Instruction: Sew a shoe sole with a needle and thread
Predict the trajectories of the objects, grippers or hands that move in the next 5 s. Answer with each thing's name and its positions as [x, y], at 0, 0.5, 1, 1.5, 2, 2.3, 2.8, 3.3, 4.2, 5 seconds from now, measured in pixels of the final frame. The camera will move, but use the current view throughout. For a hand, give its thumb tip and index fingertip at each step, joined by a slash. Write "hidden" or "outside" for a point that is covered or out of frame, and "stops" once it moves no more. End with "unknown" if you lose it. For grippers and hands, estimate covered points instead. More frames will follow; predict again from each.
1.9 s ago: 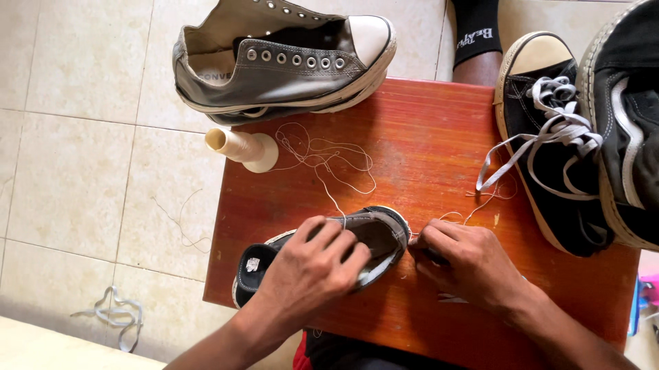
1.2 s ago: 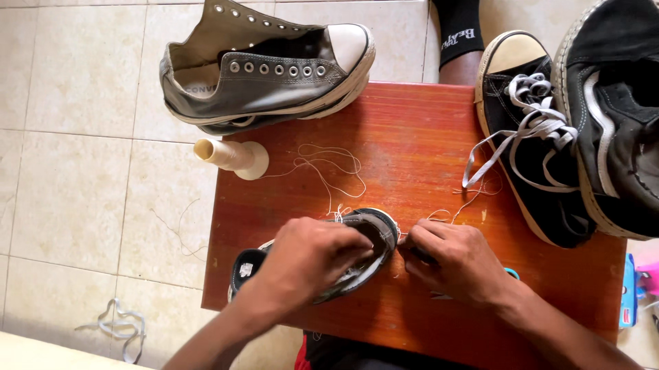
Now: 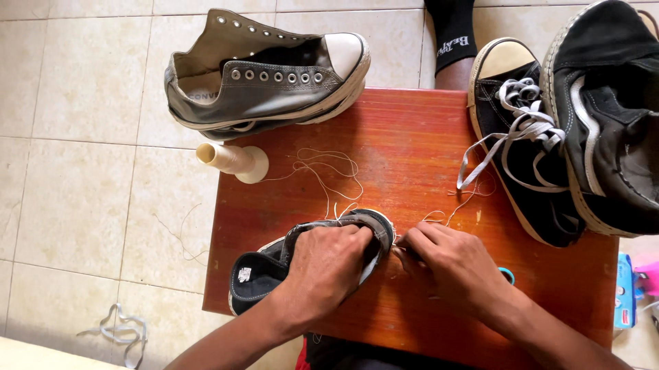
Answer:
black sneaker with grey lining: [311, 263] [311, 263] [310, 264] [310, 263] [311, 263] [310, 263] [309, 263] [310, 262] [306, 264] [293, 268]
black-handled sewing awl: [417, 252] [420, 250] [454, 241] [440, 249] [440, 257] [444, 236] [457, 239] [451, 235] [496, 239] [545, 251]
cream sewing thread: [329, 183] [332, 187] [413, 237] [403, 240] [404, 248] [401, 240] [408, 241] [411, 234] [423, 238] [466, 248]
left hand: [357, 248]/[356, 249] [372, 242]/[360, 249] [363, 236]/[344, 246] [358, 239]/[338, 245] [352, 236]/[333, 245] [353, 239]/[335, 249] [355, 238]/[336, 249] [348, 236]/[328, 252] [349, 230]/[323, 237] [446, 248]/[432, 245]
right hand: [399, 250]/[413, 253] [400, 248]/[422, 253] [433, 251]/[464, 243] [409, 255]/[414, 240] [408, 265]/[424, 271] [417, 240]/[423, 247] [432, 249]/[440, 255] [432, 229]/[423, 234] [477, 238]/[480, 250] [523, 255]/[504, 255]

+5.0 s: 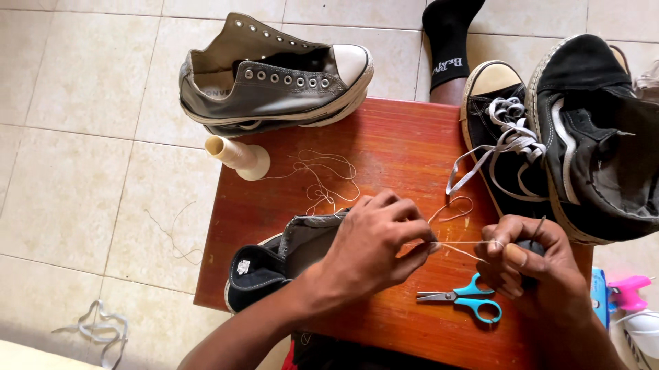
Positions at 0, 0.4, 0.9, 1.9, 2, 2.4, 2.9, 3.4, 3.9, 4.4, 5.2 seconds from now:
black sneaker with grey lining: [299, 257] [299, 257] [299, 257] [307, 259] [308, 259] [307, 259] [316, 258] [316, 259] [313, 258] [314, 257] [326, 255]
black-handled sewing awl: [529, 249] [511, 256] [526, 263] [439, 240] [438, 240] [435, 238] [428, 243] [432, 242] [435, 242] [429, 247] [431, 237]
cream sewing thread: [458, 246] [461, 237] [461, 255] [402, 242] [401, 241] [402, 241] [397, 240] [394, 237] [400, 234] [397, 235] [401, 228]
left hand: [439, 246]/[426, 243] [448, 235]/[440, 234] [424, 263]/[418, 277] [356, 220]/[350, 229] [359, 217]/[350, 232] [359, 225]/[354, 229] [354, 231]/[342, 238] [325, 213]/[320, 220] [354, 239]/[336, 241] [348, 236]/[321, 251] [353, 199]/[330, 201]
right hand: [509, 251]/[492, 253] [490, 260]/[476, 257] [520, 249]/[517, 255] [423, 237]/[412, 225] [418, 240]/[411, 227] [427, 235]/[427, 231] [417, 245]/[431, 241] [419, 241]/[435, 238] [428, 243]/[432, 236] [422, 247]/[424, 240] [415, 237]/[414, 223]

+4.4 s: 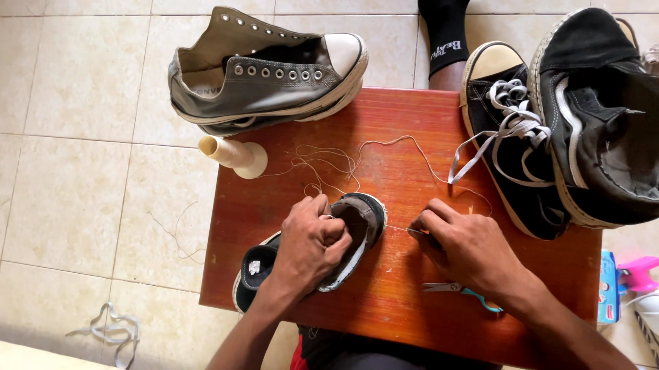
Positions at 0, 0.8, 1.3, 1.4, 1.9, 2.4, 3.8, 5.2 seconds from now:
black-handled sewing awl: [429, 238] [431, 229] [435, 229] [437, 231] [428, 244] [426, 244] [404, 274] [408, 271]
cream sewing thread: [395, 228] [398, 222] [404, 216] [404, 216] [404, 216] [404, 216] [404, 216] [338, 183]
left hand: [346, 231]/[320, 248] [348, 194]/[325, 198] [357, 235]/[349, 224] [355, 240]/[348, 230] [354, 241]/[346, 231] [355, 242]/[350, 230] [359, 254]/[362, 244] [353, 292]/[348, 291]
right hand: [423, 239]/[424, 232] [415, 229]/[413, 215] [416, 229]/[413, 219] [417, 230]/[414, 224] [411, 243]/[412, 243] [409, 241]/[414, 244] [392, 272]/[400, 273] [396, 264]/[395, 262]

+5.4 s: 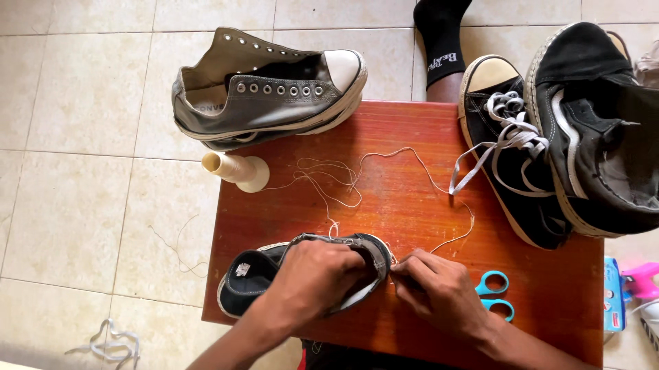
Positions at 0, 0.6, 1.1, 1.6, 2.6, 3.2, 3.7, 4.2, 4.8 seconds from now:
black-handled sewing awl: [410, 282] [409, 282] [409, 280] [412, 282] [430, 281] [464, 277] [463, 267] [438, 269] [417, 278]
cream sewing thread: [335, 195] [332, 192] [332, 192] [334, 193] [404, 273] [409, 272] [409, 266] [399, 261] [400, 264]
left hand: [366, 269]/[359, 270] [372, 271]/[356, 275] [356, 270]/[353, 273] [362, 267]/[350, 274] [363, 270]/[346, 271] [357, 264]/[337, 277] [357, 262]/[336, 275] [353, 252]/[323, 265] [352, 255]/[328, 270]
right hand: [398, 276]/[397, 272] [395, 277]/[396, 271] [393, 275]/[401, 275] [394, 277]/[418, 281] [408, 282]/[403, 273] [430, 287]/[438, 302] [429, 279]/[431, 278] [416, 268]/[405, 262] [397, 268]/[398, 265]

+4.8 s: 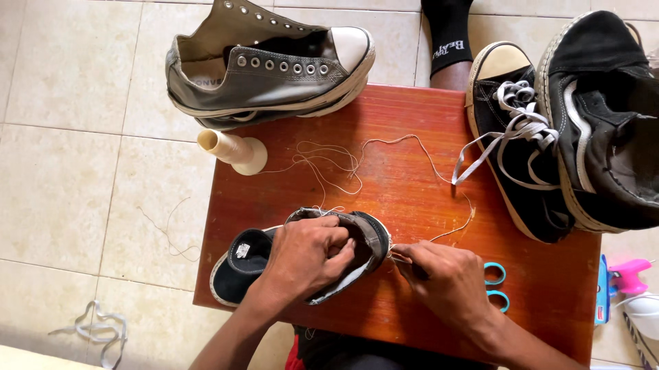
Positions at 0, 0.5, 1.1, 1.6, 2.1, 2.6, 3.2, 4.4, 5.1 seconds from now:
black-handled sewing awl: [416, 268] [489, 252] [600, 193] [461, 218] [458, 231] [458, 231] [429, 236] [444, 256] [441, 263]
cream sewing thread: [399, 253] [420, 251] [447, 230] [407, 219] [401, 217] [404, 230] [402, 239] [407, 254] [405, 257]
left hand: [351, 243]/[327, 257] [353, 247]/[332, 262] [356, 246]/[336, 260] [356, 247]/[334, 261] [356, 248]/[334, 263] [355, 248]/[331, 263] [359, 250]/[331, 265] [369, 249]/[355, 259] [366, 252]/[339, 266]
right hand: [396, 258]/[396, 254] [471, 262]/[481, 272] [549, 192]/[530, 173] [437, 207]/[427, 196] [462, 227]/[433, 182] [449, 226]/[426, 191] [412, 233]/[409, 229] [424, 259]/[435, 256] [426, 267]/[437, 260]

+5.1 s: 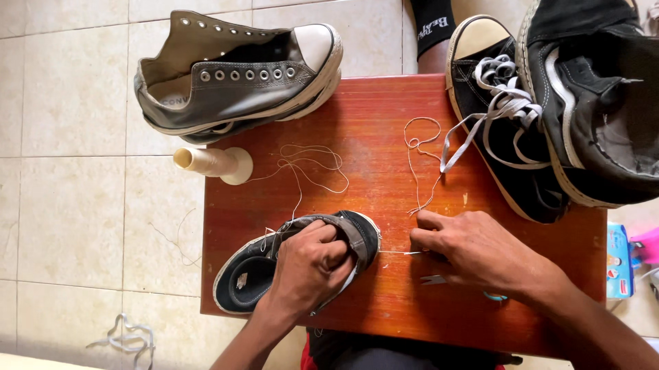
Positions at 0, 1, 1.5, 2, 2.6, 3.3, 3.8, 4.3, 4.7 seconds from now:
black-handled sewing awl: [435, 254] [432, 254] [419, 247] [417, 248] [404, 245] [406, 246] [403, 253] stops
cream sewing thread: [396, 252] [394, 245] [387, 242] [387, 242] [387, 242] [387, 242] [387, 242] [305, 184] [309, 182]
left hand: [356, 251]/[328, 268] [355, 242]/[344, 248] [361, 247]/[346, 249] [358, 245]/[351, 243] [356, 244]/[354, 236] [347, 249]/[343, 244] [328, 250]/[334, 239] [357, 263]/[355, 259] [355, 251]/[341, 258]
right hand: [420, 259]/[431, 252] [406, 256]/[407, 245] [402, 256]/[406, 248] [401, 254]/[406, 250] [392, 251]/[400, 247] [393, 259]/[398, 249] stops

